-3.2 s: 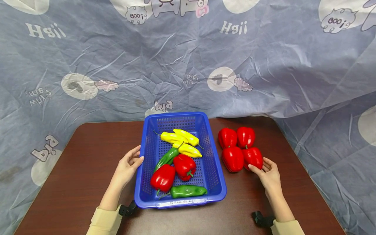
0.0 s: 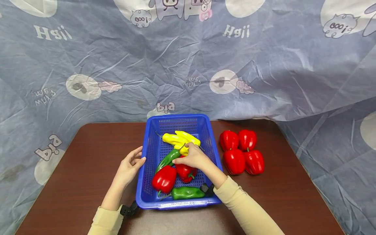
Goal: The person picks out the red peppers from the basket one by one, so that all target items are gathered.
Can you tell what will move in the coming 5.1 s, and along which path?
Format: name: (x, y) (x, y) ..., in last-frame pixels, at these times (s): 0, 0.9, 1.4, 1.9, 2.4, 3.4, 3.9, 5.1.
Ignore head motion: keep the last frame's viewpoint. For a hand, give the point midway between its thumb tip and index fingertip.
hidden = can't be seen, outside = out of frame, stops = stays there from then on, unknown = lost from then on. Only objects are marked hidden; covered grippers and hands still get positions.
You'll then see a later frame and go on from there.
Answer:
red bell pepper: (186, 171) (186, 169) (186, 157) (202, 144) (230, 143) (244, 175) (244, 186) (242, 188)
right hand: (184, 154) (189, 161) (192, 152) (211, 140) (240, 139) (255, 174) (252, 184) (249, 186)

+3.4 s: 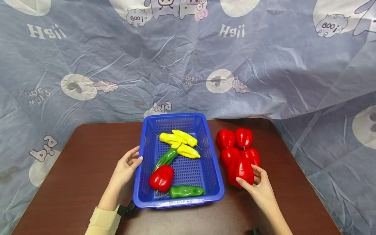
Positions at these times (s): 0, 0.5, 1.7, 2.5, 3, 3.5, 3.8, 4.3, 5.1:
red bell pepper: (240, 172) (240, 183) (238, 185) (240, 184) stops
right hand: (251, 172) (248, 182) (245, 183) (246, 182) (247, 180) (249, 167) (246, 156) (231, 135) (186, 130)

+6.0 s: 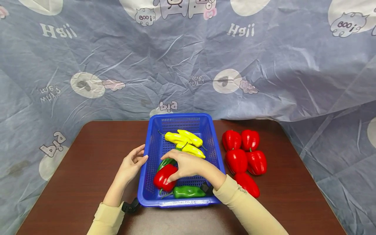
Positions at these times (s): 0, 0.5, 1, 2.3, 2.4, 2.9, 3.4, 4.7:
red bell pepper: (166, 178) (165, 178) (165, 179) (172, 166) (174, 164) (191, 155) (223, 146) (276, 173)
right hand: (168, 170) (169, 179) (169, 181) (177, 165) (180, 162) (198, 152) (233, 146) (286, 175)

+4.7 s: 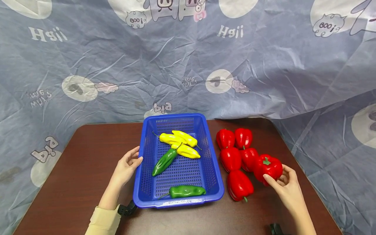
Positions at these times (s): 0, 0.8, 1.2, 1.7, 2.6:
red bell pepper: (268, 169) (263, 181) stops
right hand: (278, 170) (272, 182) (271, 182) (275, 177) unknown

